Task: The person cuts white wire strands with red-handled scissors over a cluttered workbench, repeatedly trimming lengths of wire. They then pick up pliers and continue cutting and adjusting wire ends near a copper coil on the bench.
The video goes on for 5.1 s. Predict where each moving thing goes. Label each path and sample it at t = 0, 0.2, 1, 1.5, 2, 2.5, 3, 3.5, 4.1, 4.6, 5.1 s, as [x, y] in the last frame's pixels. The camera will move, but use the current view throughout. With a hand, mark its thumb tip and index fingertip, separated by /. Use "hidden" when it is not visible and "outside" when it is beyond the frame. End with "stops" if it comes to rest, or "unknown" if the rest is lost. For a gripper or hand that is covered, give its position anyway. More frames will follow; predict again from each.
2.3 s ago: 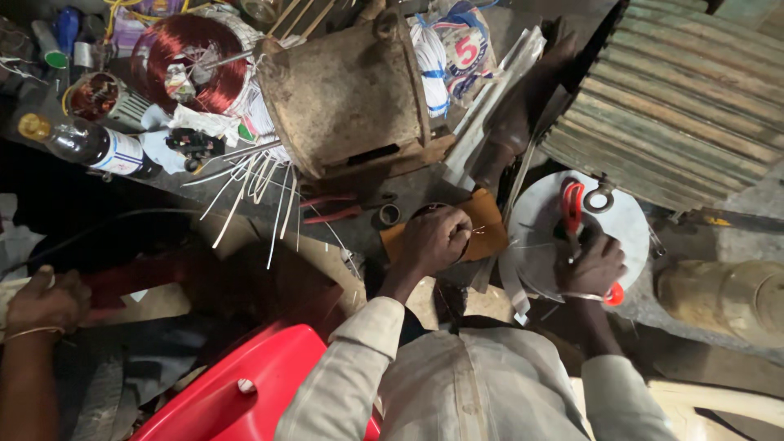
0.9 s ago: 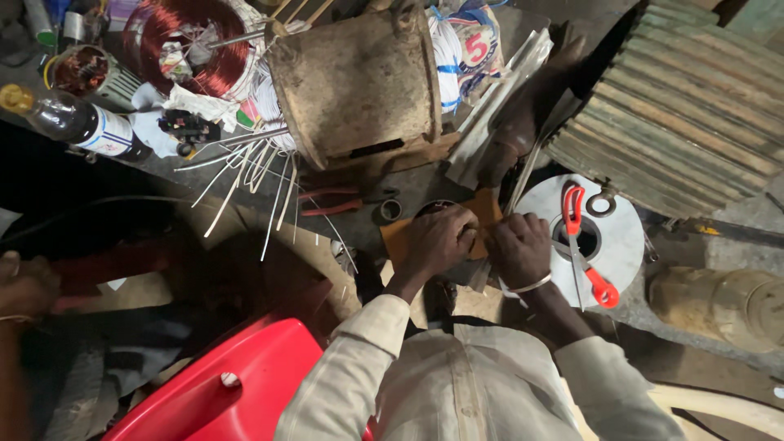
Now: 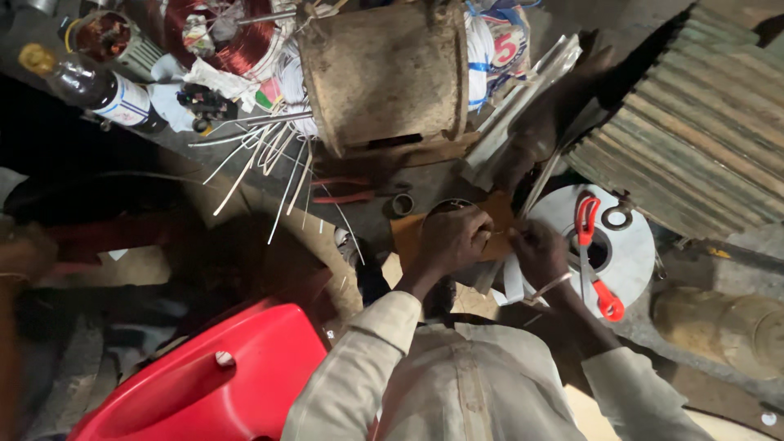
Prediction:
red-handled pliers: [361, 190] [361, 190] [361, 190] [361, 190] [361, 190] [361, 190] [361, 190] [361, 190] [361, 190] [373, 197] [388, 206]
left hand: [489, 233]/[488, 226] [488, 234]/[488, 227] [487, 235]/[485, 229] [488, 234]/[485, 228] [488, 235]/[486, 229] [488, 234]/[486, 227] [493, 230]/[492, 221] [494, 229]/[491, 223] [426, 220]/[425, 215] [389, 190]/[388, 167] [402, 217]/[388, 194]
right hand: [513, 231]/[519, 228] [503, 242]/[507, 238] [504, 235]/[500, 239] [498, 241]/[501, 244] [500, 237]/[505, 244] [505, 236]/[509, 240] [506, 237]/[510, 236] [511, 232]/[516, 233] [549, 270]/[547, 269] [542, 283]/[552, 271] [544, 294]/[560, 261]

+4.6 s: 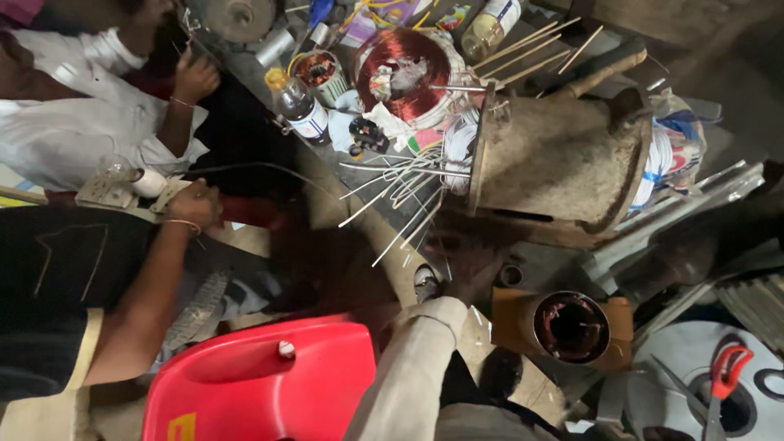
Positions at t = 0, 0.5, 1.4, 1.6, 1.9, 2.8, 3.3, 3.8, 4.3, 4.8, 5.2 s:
red-handled pliers: [486, 262] [506, 281] outside [625, 415] [630, 413] [621, 414] [594, 433] outside [556, 435] [546, 431] outside
small round stator with copper windings: [571, 327] [571, 327] [560, 324] [559, 323] [558, 323] [557, 323] [551, 350] stops
left hand: [498, 259]/[504, 238] [517, 296]/[510, 269] [599, 352]/[603, 346] [599, 351]/[599, 346] [597, 349]/[598, 346] [589, 351]/[589, 348] [585, 359]/[586, 355] [585, 358]/[587, 357] [581, 360]/[584, 361] stops
right hand: [641, 421]/[657, 411] [647, 437]/[675, 407] outside outside/[634, 428] outside/[641, 424] outside outside outside outside outside outside

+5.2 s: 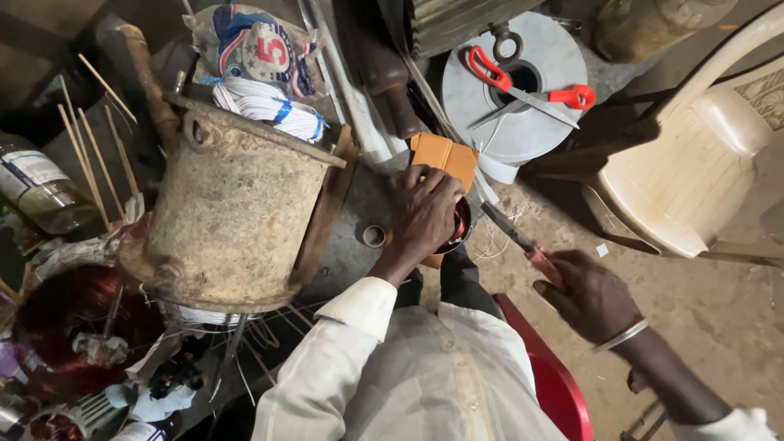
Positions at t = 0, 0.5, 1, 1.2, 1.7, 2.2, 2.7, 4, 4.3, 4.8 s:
red-handled pliers: [527, 246] [519, 234] [539, 248] [526, 235] [520, 247] [530, 231] [522, 241] [526, 210] [538, 220] [529, 212]
right hand: [538, 286]/[536, 264] [536, 272]/[543, 256] [552, 286]/[550, 271] [545, 273]/[548, 245] [539, 274]/[540, 290] [548, 262]/[549, 231] [544, 270]/[544, 276] [561, 241]/[549, 218] [568, 257]/[560, 228] [550, 236]/[548, 205]

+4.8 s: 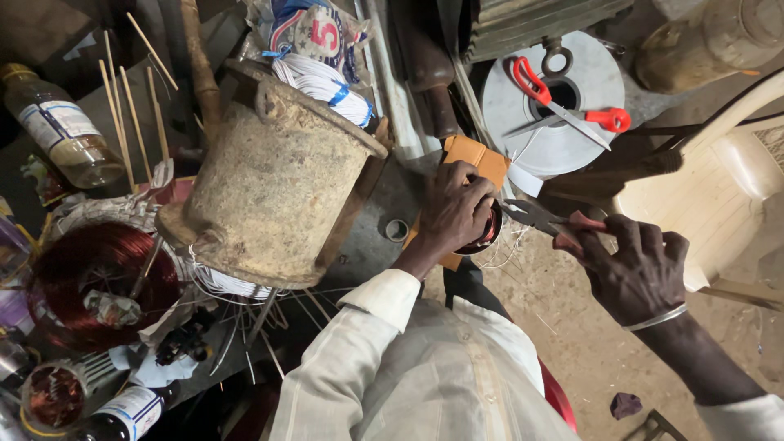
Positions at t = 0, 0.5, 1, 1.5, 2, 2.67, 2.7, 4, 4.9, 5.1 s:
red-handled pliers: [555, 227] [552, 239] [522, 232] [520, 228] [506, 229] [507, 225] [507, 224] [528, 247] [560, 211] [563, 218]
left hand: [490, 203]/[489, 196] [493, 201]/[492, 195] [496, 198]/[488, 188] [492, 197]/[483, 187] [482, 197]/[477, 184] [482, 198]/[475, 185] [482, 198]/[475, 185] [490, 197]/[491, 193] [482, 201]/[481, 187] [480, 198]/[478, 194]
right hand: [573, 253]/[575, 222] [576, 276]/[575, 270] [533, 267]/[521, 248] [515, 271]/[522, 240] [499, 269]/[510, 244] [504, 260]/[516, 248] [504, 260]/[516, 248] [558, 274]/[545, 289] [551, 231]/[543, 227] [558, 250]/[564, 226]

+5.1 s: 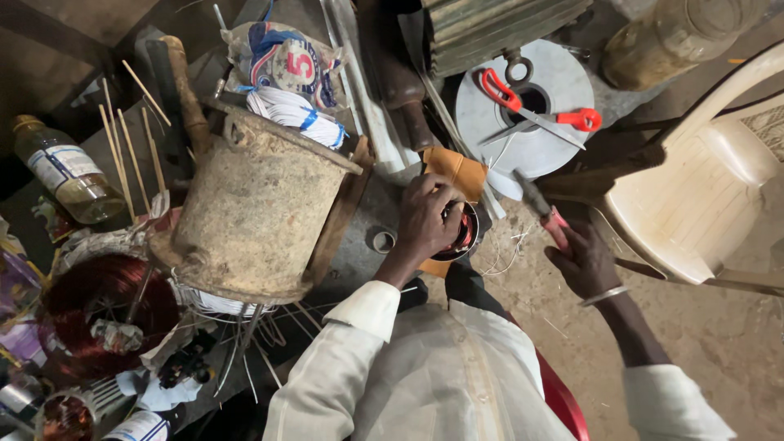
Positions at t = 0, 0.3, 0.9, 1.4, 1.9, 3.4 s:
red-handled pliers: [549, 218] [540, 225] [533, 223] [533, 242] [531, 229] [528, 230]
right hand: [547, 250]/[550, 227] [571, 253]/[558, 228] [568, 244]/[560, 229] [564, 269]/[563, 284] [563, 258]/[555, 234] [551, 259]/[554, 243]

